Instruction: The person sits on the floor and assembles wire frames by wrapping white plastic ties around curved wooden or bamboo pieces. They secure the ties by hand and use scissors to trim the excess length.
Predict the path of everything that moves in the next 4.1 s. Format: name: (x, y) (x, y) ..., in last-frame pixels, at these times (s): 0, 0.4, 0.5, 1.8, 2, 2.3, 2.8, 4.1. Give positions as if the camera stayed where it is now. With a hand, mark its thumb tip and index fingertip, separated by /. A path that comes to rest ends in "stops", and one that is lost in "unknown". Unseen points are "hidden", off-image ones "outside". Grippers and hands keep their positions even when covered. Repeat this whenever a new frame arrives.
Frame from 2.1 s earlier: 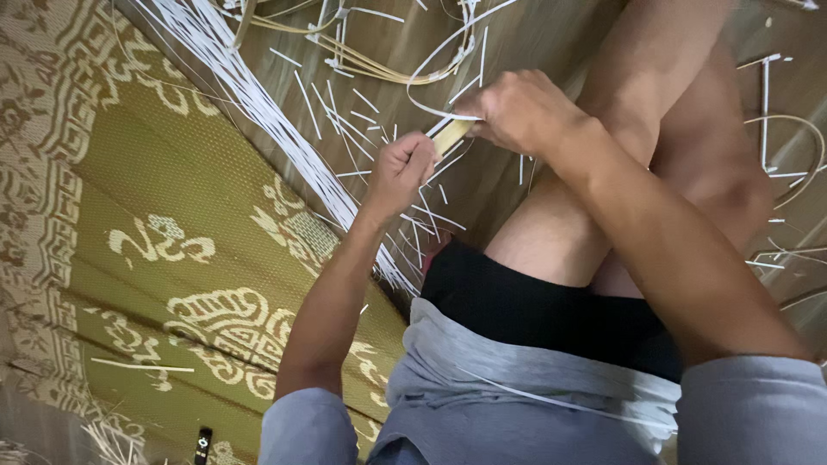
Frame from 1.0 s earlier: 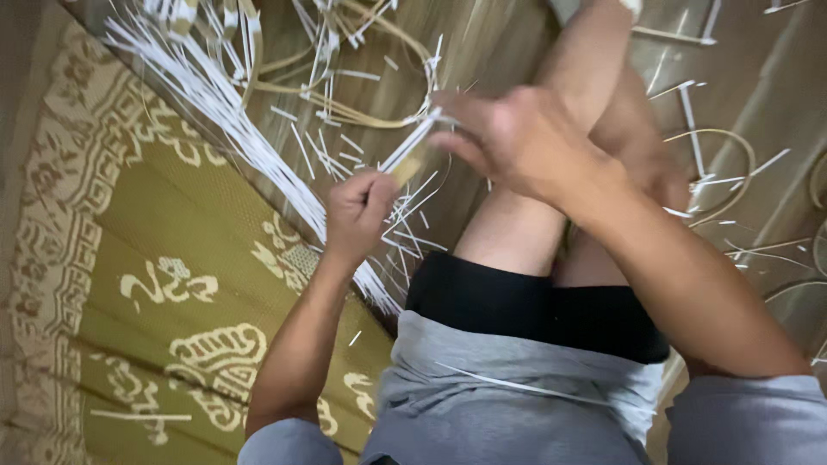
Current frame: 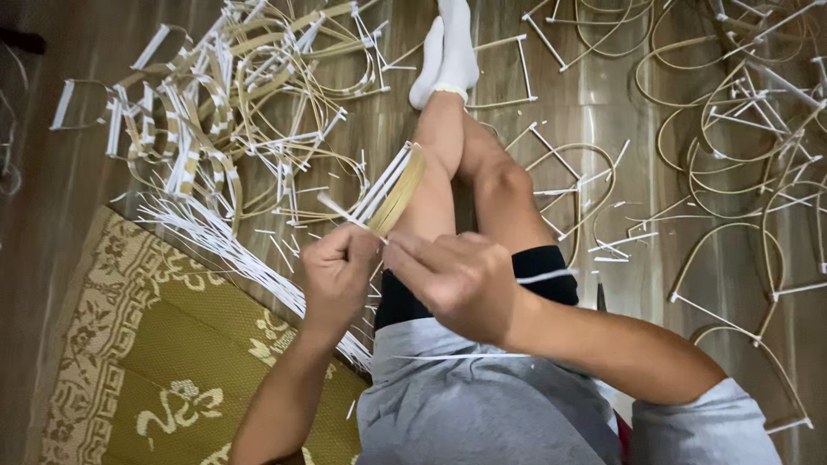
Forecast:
bundle of curved bamboo frames: (390, 191) (384, 186) (344, 179) (439, 223) (441, 223) (436, 225) (445, 233) (435, 241)
long white plastic tie: (362, 223) (390, 239) (411, 235) (456, 284) (445, 274) (439, 266) (430, 271) (647, 307)
left hand: (368, 232)/(380, 251) (340, 218)/(356, 237) (295, 201)/(311, 230) (429, 255)/(433, 268) (434, 259)/(430, 277) (408, 252)/(409, 281) (410, 258)/(414, 279) (427, 282)/(420, 291)
right hand: (410, 266)/(393, 247) (438, 268)/(423, 252) (523, 274)/(495, 258) (467, 310)/(457, 276) (456, 282)/(449, 288) (455, 279)/(464, 296) (446, 279)/(455, 296) (482, 270)/(473, 229)

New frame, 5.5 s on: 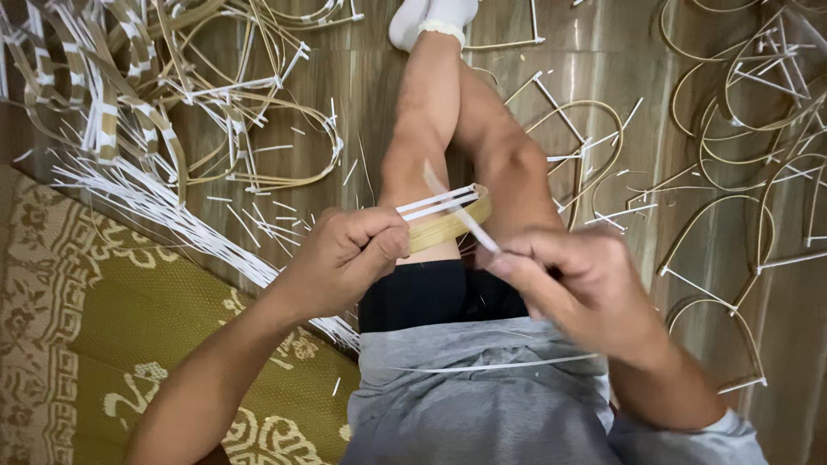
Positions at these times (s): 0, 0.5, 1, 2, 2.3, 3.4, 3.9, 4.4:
bundle of curved bamboo frames: (433, 222) (448, 217) (457, 218) (464, 224) (472, 225) (431, 185) (452, 205) (370, 139)
long white plastic tie: (468, 220) (440, 270) (439, 265) (434, 256) (432, 257) (510, 173) (406, 237) (399, 253)
left hand: (407, 234)/(397, 257) (405, 229)/(395, 246) (418, 233)/(403, 256) (423, 240)/(409, 264) (408, 235)/(406, 260) (394, 220)/(410, 215) (435, 263)/(446, 254) (415, 255)/(391, 265)
right hand: (500, 265)/(489, 258) (469, 304)/(465, 331) (448, 291)/(451, 311) (448, 270)/(440, 294) (452, 278)/(444, 282) (490, 327)/(495, 277) (451, 304)/(442, 298) (429, 330)/(415, 335)

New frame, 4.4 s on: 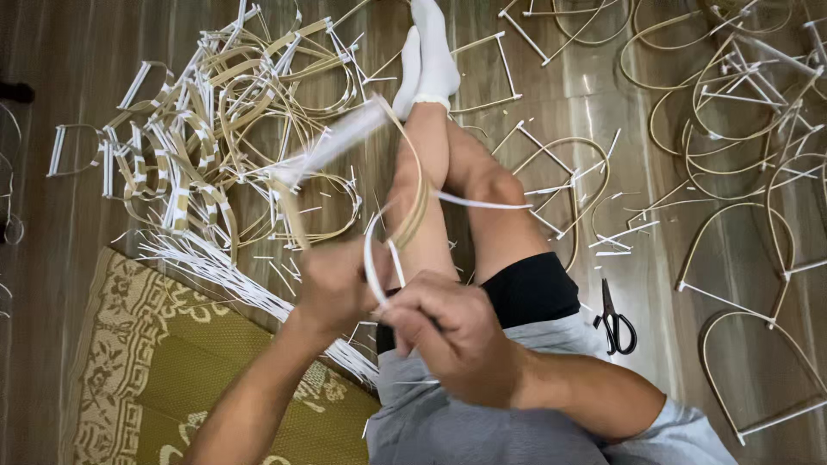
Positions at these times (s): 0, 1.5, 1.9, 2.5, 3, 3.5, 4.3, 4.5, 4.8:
bundle of curved bamboo frames: (351, 181) (394, 221) (257, 175) (392, 217) (460, 265) (402, 217) (301, 165) (374, 202) (390, 196)
long white plastic tie: (375, 258) (394, 229) (346, 225) (402, 276) (402, 261) (379, 255) (391, 225) (387, 233) (392, 225)
left hand: (394, 266)/(376, 275) (351, 262)/(357, 272) (221, 177)/(232, 188) (393, 261)/(392, 273) (400, 302)/(416, 309) (393, 285)/(399, 292) (380, 250)/(370, 257) (375, 261)/(373, 267) (348, 222)/(345, 244)
right hand: (394, 308)/(385, 315) (366, 288)/(360, 277) (437, 276)/(439, 277) (402, 294)/(400, 277) (391, 232)/(388, 229) (391, 249)/(392, 239) (432, 287)/(430, 290) (411, 268)/(410, 269) (410, 268)/(407, 272)

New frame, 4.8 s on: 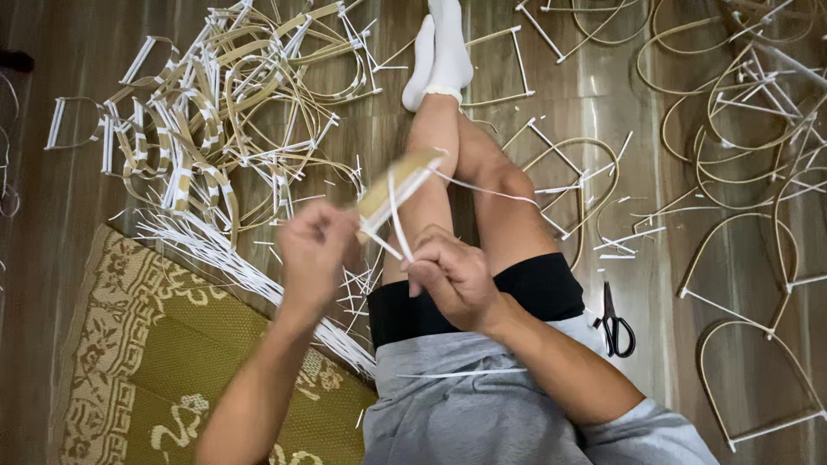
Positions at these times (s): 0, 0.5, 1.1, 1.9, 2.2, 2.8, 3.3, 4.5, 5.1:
bundle of curved bamboo frames: (394, 190) (326, 168) (451, 235) (381, 185) (389, 169) (294, 146) (431, 214) (450, 237) (388, 214)
long white plastic tie: (397, 220) (469, 180) (448, 248) (436, 216) (392, 238) (450, 248) (440, 230) (444, 257) (392, 233)
left hand: (350, 214)/(346, 236) (295, 186)/(296, 193) (439, 286)/(442, 287) (444, 281)/(445, 271) (449, 284)/(444, 270) (406, 271)/(398, 272) (398, 258)/(399, 275) (418, 290)/(422, 296) (414, 259)/(418, 272)
right hand: (412, 264)/(409, 268) (587, 225)/(588, 213) (443, 232)/(438, 228) (465, 274)/(464, 240) (411, 288)/(412, 284) (478, 311)/(465, 316) (437, 283)/(438, 283) (435, 242)/(442, 249) (437, 268)/(426, 245)

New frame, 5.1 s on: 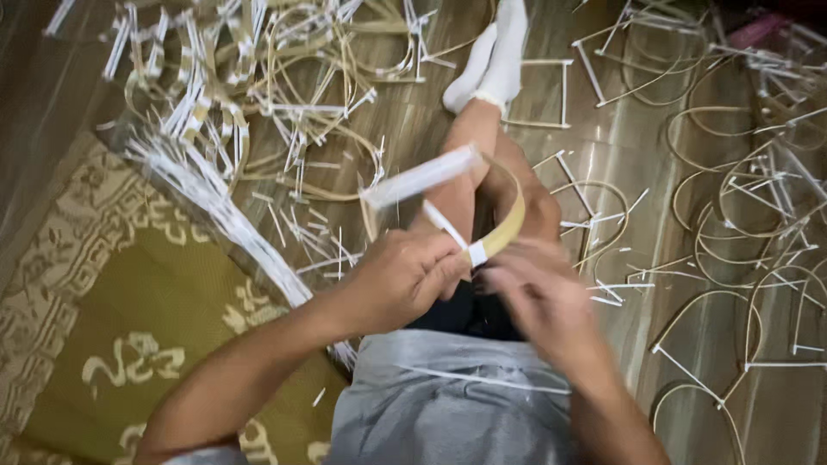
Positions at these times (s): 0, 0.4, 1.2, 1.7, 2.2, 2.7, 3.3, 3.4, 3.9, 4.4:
bundle of curved bamboo frames: (450, 207) (435, 179) (452, 188) (452, 210) (455, 244) (446, 228) (425, 235) (448, 236) (450, 234) (447, 225)
long white plastic tie: (446, 226) (515, 236) (416, 226) (431, 236) (413, 244) (395, 216) (438, 191) (443, 215) (435, 208) (457, 196)
left hand: (469, 259)/(464, 272) (477, 250)/(483, 241) (409, 183)/(405, 205) (409, 212)/(401, 227) (418, 257)/(412, 272) (406, 236)/(414, 259) (411, 238)/(413, 256) (405, 228)/(409, 243) (412, 228)/(412, 246) (435, 237)/(435, 211)
right hand: (484, 271)/(480, 246) (492, 273)/(486, 265) (437, 279)/(418, 268) (438, 273)/(451, 243) (406, 221)/(397, 227) (400, 234)/(392, 219) (452, 249)/(444, 241) (468, 275)/(460, 269) (459, 249)/(451, 249) (474, 257)/(462, 255)

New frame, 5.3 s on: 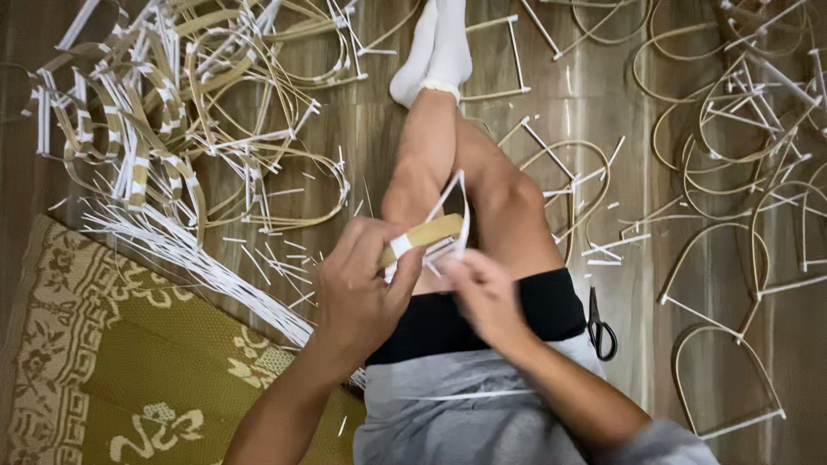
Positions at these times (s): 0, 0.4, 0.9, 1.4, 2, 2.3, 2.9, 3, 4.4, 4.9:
bundle of curved bamboo frames: (416, 242) (424, 243) (424, 254) (392, 276) (404, 269) (415, 243) (436, 242) (437, 244) (442, 258) (425, 244)
long white plastic tie: (459, 207) (619, 196) (426, 155) (405, 207) (366, 226) (457, 197) (494, 214) (450, 235) (412, 258) (431, 243)
left hand: (417, 249)/(403, 236) (419, 250)/(402, 235) (430, 260)/(416, 241) (424, 257)/(413, 238) (434, 272)/(415, 249) (407, 252)/(401, 229) (395, 258)/(398, 282) (396, 256)/(396, 283) (393, 265)/(402, 263) (405, 256)/(396, 236)
right hand: (451, 267)/(442, 268) (428, 128)/(431, 113) (424, 229)/(432, 215) (424, 246)/(418, 196) (421, 259)/(411, 227) (427, 279)/(423, 287) (447, 348)/(442, 353) (404, 321)/(394, 324) (408, 319)/(410, 325) (409, 285)/(402, 270)

